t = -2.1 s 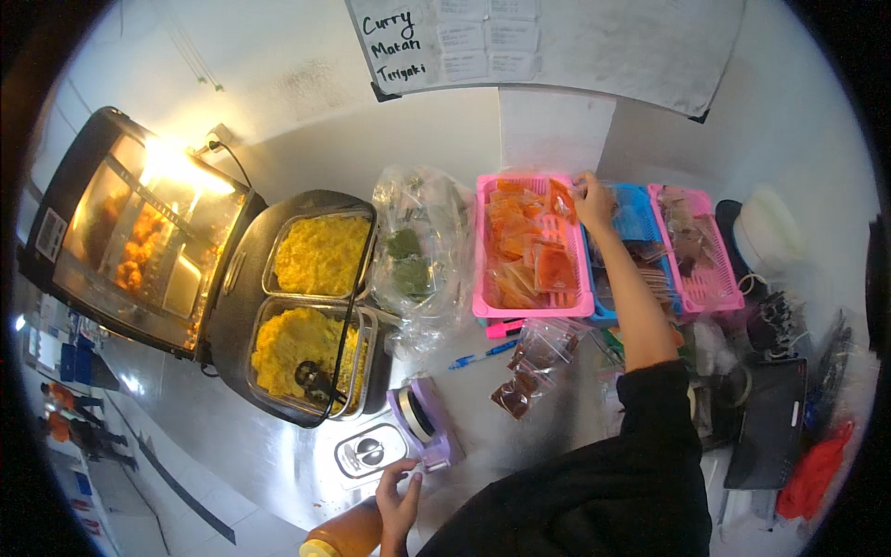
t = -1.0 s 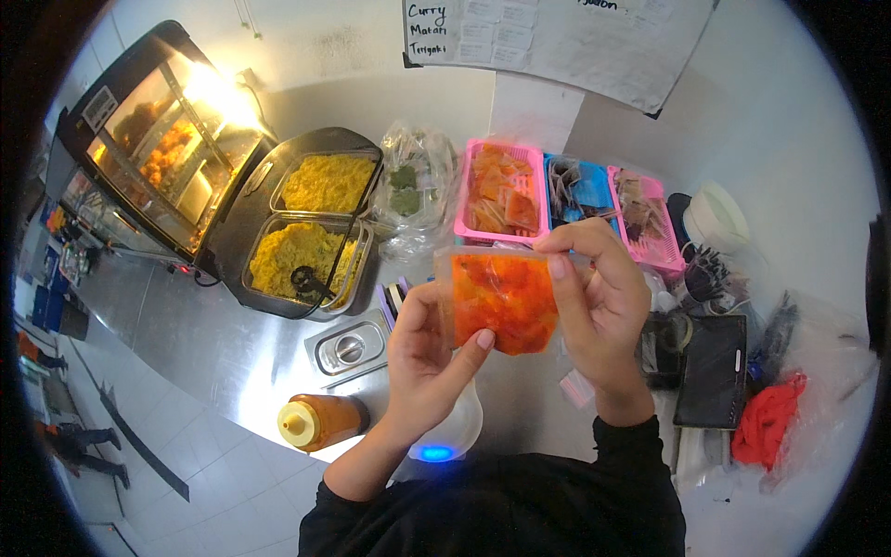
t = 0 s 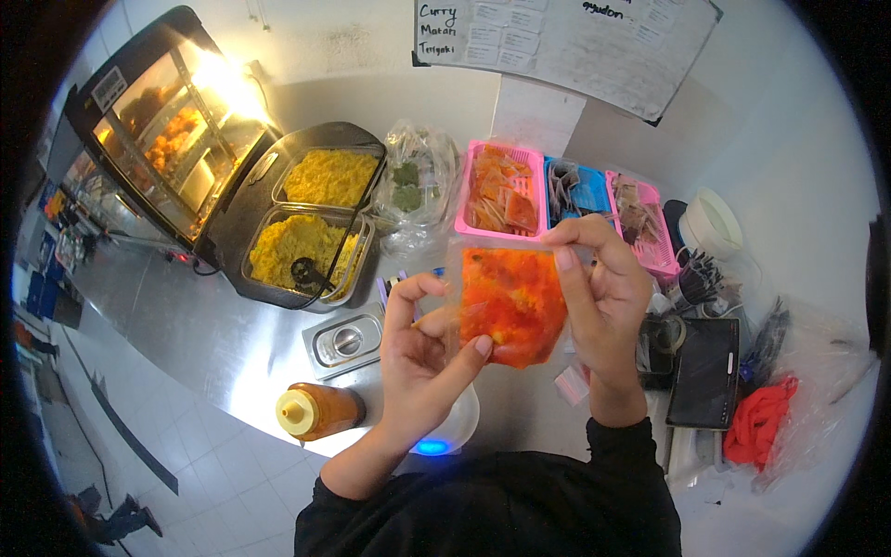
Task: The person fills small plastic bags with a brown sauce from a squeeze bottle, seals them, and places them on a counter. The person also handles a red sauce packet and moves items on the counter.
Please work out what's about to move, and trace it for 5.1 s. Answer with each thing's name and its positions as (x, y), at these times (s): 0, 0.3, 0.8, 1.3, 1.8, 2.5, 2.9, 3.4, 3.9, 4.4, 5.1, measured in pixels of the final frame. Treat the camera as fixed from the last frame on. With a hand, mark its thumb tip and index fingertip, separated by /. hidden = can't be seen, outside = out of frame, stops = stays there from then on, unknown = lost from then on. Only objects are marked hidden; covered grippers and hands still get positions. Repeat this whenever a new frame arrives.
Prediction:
red sauce packet: (511, 304) (508, 298) (487, 300) (513, 227) (512, 219) (517, 220) (517, 220) (517, 220) hidden hidden hidden
small clear plastic bag: hidden hidden hidden hidden hidden hidden hidden (599, 368) (401, 427) (334, 496) (328, 509)
left hand: (488, 340)/(442, 285) (494, 329)/(442, 282) (451, 369)/(420, 333) (419, 375)/(405, 357) (417, 392)/(409, 375) (379, 460)/(374, 435) (366, 467)/(360, 443) (441, 447)/(445, 418) (397, 447)/(387, 434) (340, 501)/(337, 497) (326, 512)/(329, 506)
right hand: (561, 250)/(549, 236) (556, 250)/(545, 236) (495, 279)/(496, 274) (516, 235)/(519, 220) (511, 230)/(519, 207) (501, 298)/(512, 294) (542, 327)/(555, 313) (600, 371)/(604, 370) (417, 427)/(432, 387) (335, 493)/(327, 486) (335, 511)/(313, 511)

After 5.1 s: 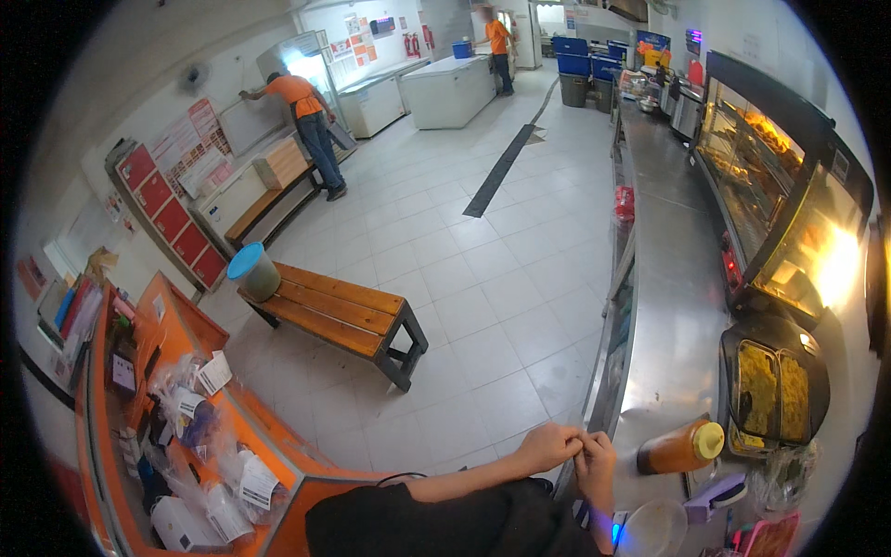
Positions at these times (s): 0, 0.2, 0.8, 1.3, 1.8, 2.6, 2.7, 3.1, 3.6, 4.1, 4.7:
squeeze bottle with yellow cap: (679, 447) (679, 447) (679, 447) (679, 447) (690, 438) (629, 485) (631, 488) (625, 485) (623, 487) (624, 492) (671, 446)
small clear plastic bag: (581, 441) (586, 439) (599, 460) (620, 464) (654, 556) (629, 518) (625, 516) (626, 510) (622, 509) (624, 508) (631, 493)
left hand: (579, 440)/(576, 439) (588, 443)/(583, 444) (598, 461)/(586, 460) (600, 480)/(621, 469) (674, 455)/(692, 409) (609, 487)/(613, 474) (610, 490)/(606, 476) (608, 482)/(599, 465) (605, 485)/(596, 466) (599, 482)/(597, 470) (644, 453)/(666, 411)
right hand: (579, 449)/(583, 428) (591, 453)/(596, 432) (602, 469)/(610, 452) (601, 492)/(631, 474) (646, 552)/(677, 550) (619, 524)/(648, 512) (615, 523)/(644, 508) (614, 518)/(645, 503) (613, 515)/(644, 500) (614, 517)/(645, 501) (607, 519)/(655, 487)

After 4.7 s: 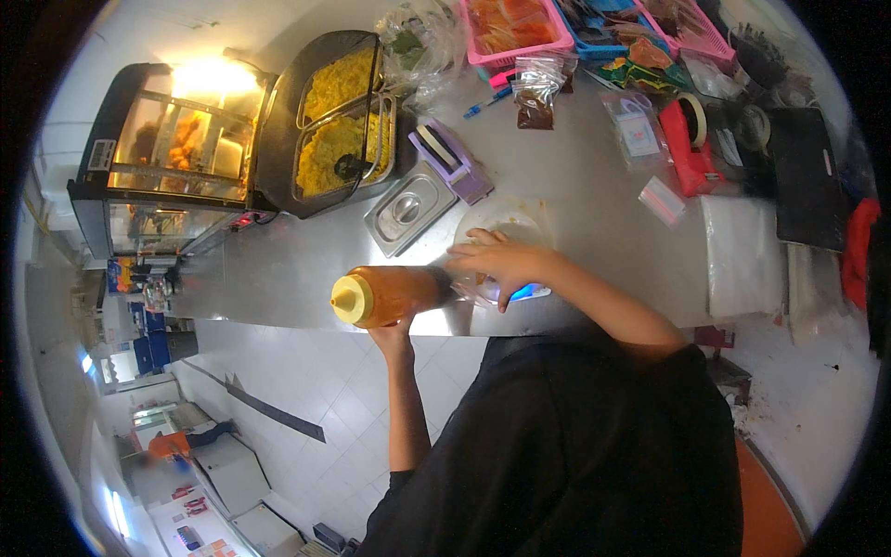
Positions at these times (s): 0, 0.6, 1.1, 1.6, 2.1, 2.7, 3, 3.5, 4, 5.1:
small clear plastic bag: (471, 284) (474, 255) (507, 236) (523, 203) (531, 128) stops
small clear plastic bag: hidden hidden hidden hidden (660, 206) (599, 174) (498, 267) (451, 287) (470, 290) (492, 272)
left hand: (416, 305)/(368, 292) (474, 267)/(432, 249) (490, 235)/(438, 211) (499, 200)/(477, 174) (506, 227)/(501, 212) (553, 251)/(553, 237) (495, 261)/(493, 254) (478, 299)/(472, 296) (475, 294)/(487, 300) (490, 302)/(458, 294)
right hand: (506, 306)/(451, 265) (487, 266)/(479, 232) (516, 227)/(520, 220) (527, 171)/(526, 172) (662, 212)/(666, 203) (598, 208)/(608, 194) (502, 281)/(498, 255) (482, 294)/(476, 285) (484, 305)/(471, 286) (502, 283)/(474, 245)

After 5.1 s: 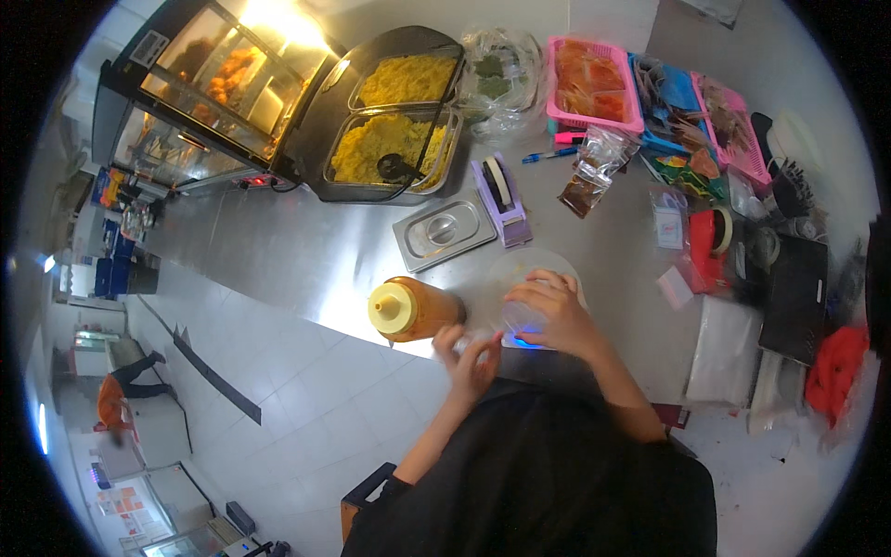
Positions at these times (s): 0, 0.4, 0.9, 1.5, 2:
squeeze bottle with yellow cap: (414, 309) (399, 291) (453, 376) (494, 366) (595, 443)
small clear plastic bag: (521, 313) (527, 296) (515, 313) (591, 368) (633, 486)
left hand: (505, 339)/(482, 326) (402, 315)/(383, 284) (454, 400)/(445, 379) (474, 385)/(481, 358) (583, 457)/(581, 425)
right hand: (524, 325)/(514, 285) (524, 319)/(522, 262) (515, 335)/(502, 286) (578, 382)/(615, 342) (623, 479)/(659, 473)

